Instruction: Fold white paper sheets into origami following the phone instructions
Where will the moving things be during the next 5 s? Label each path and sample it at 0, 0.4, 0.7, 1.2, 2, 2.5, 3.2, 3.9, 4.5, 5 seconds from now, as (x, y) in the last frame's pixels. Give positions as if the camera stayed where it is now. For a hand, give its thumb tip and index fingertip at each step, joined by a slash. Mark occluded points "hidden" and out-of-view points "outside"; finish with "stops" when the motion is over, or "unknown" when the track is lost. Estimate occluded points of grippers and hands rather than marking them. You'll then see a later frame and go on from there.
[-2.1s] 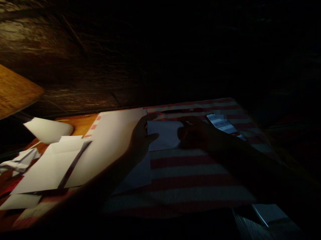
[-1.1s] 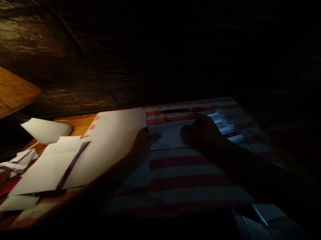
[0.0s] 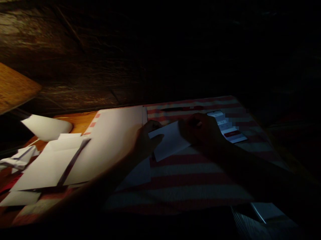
creased white origami paper: (171, 140) (171, 142) (173, 142) (174, 144) (173, 145) (172, 146) (171, 144) (168, 145) (169, 146) (174, 147)
left hand: (163, 135)/(161, 129) (163, 136)/(163, 130) (169, 140)/(169, 126) (174, 150)/(179, 129) (172, 146)/(173, 128) (172, 145)/(173, 135) (167, 146)/(170, 133) (155, 136)/(153, 133) (161, 139)/(165, 135) (169, 146)/(174, 140)
right hand: (185, 125)/(186, 124) (182, 127)/(182, 124) (184, 126)/(184, 127) (181, 127)/(182, 126) (184, 129)/(179, 125) (180, 142)/(175, 133) (175, 156)/(169, 144) (176, 149)/(172, 140) (176, 147)/(170, 129) (177, 133)/(183, 122)

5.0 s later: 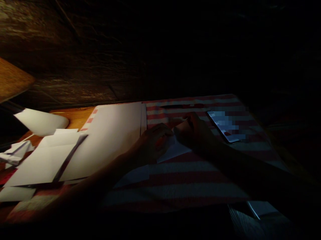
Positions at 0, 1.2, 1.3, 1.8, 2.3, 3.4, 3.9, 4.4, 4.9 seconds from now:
creased white origami paper: (173, 145) (175, 145) (174, 145) (174, 145) (173, 144) (174, 139) (175, 140) (176, 138) (182, 159)
left hand: (168, 143)/(173, 138) (170, 147)/(177, 137) (173, 149)/(176, 137) (167, 139)/(171, 132) (160, 133)/(160, 130) (160, 131)/(160, 126) (161, 129)/(160, 128) (150, 120)/(160, 127) (166, 143)/(168, 127)
right hand: (177, 130)/(183, 120) (181, 129)/(185, 129) (180, 131)/(184, 132) (181, 135)/(183, 134) (178, 131)/(186, 132) (185, 130)/(185, 124) (186, 129)/(186, 122) (194, 127)/(197, 124) (227, 201)/(192, 178)

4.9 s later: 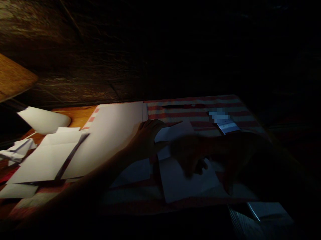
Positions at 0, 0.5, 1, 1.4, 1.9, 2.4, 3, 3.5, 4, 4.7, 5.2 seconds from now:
left hand: (167, 142)/(169, 127) (165, 135)/(164, 121) (177, 161)/(189, 147) (177, 160)/(184, 149) (164, 136)/(161, 129) (174, 153)/(171, 131) (174, 153)/(175, 128) (174, 153)/(176, 130) (174, 153)/(177, 129) (175, 153)/(177, 130) (174, 154)/(182, 132)
right hand: (228, 201)/(193, 178) (191, 148)/(188, 150) (188, 127)/(188, 122) (183, 139)/(186, 136) (182, 143)/(182, 138) (182, 147)/(182, 140) (182, 144)/(183, 137) (181, 143)/(178, 132) (185, 144)/(183, 138) (185, 142)/(182, 141) (186, 143)/(182, 134)

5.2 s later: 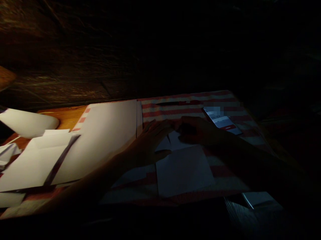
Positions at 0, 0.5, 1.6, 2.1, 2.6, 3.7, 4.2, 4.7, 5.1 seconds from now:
left hand: (170, 151)/(177, 129) (169, 151)/(177, 136) (170, 155)/(182, 139) (169, 155)/(181, 142) stops
right hand: (181, 140)/(177, 131) (183, 140)/(182, 132) (183, 142)/(185, 139) (188, 141)/(188, 139) (187, 144)/(188, 140) (188, 146)/(187, 140) (185, 141)/(187, 140) stops

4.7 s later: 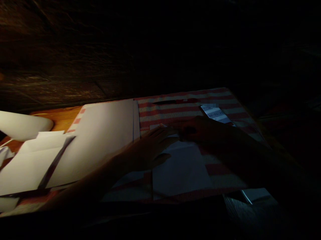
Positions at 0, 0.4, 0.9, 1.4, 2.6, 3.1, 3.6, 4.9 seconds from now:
left hand: (167, 155)/(180, 141) (167, 155)/(180, 141) (167, 155)/(180, 141) (167, 155)/(180, 141) (167, 155)/(179, 140) (167, 155)/(180, 140) (167, 155)/(180, 140) (155, 132)/(159, 127)
right hand: (183, 140)/(184, 138) (182, 140)/(184, 138) (182, 140)/(185, 139) (181, 147)/(185, 139) (182, 148)/(182, 139) (182, 148)/(185, 139) (182, 140)/(184, 139) (178, 146)/(166, 125)

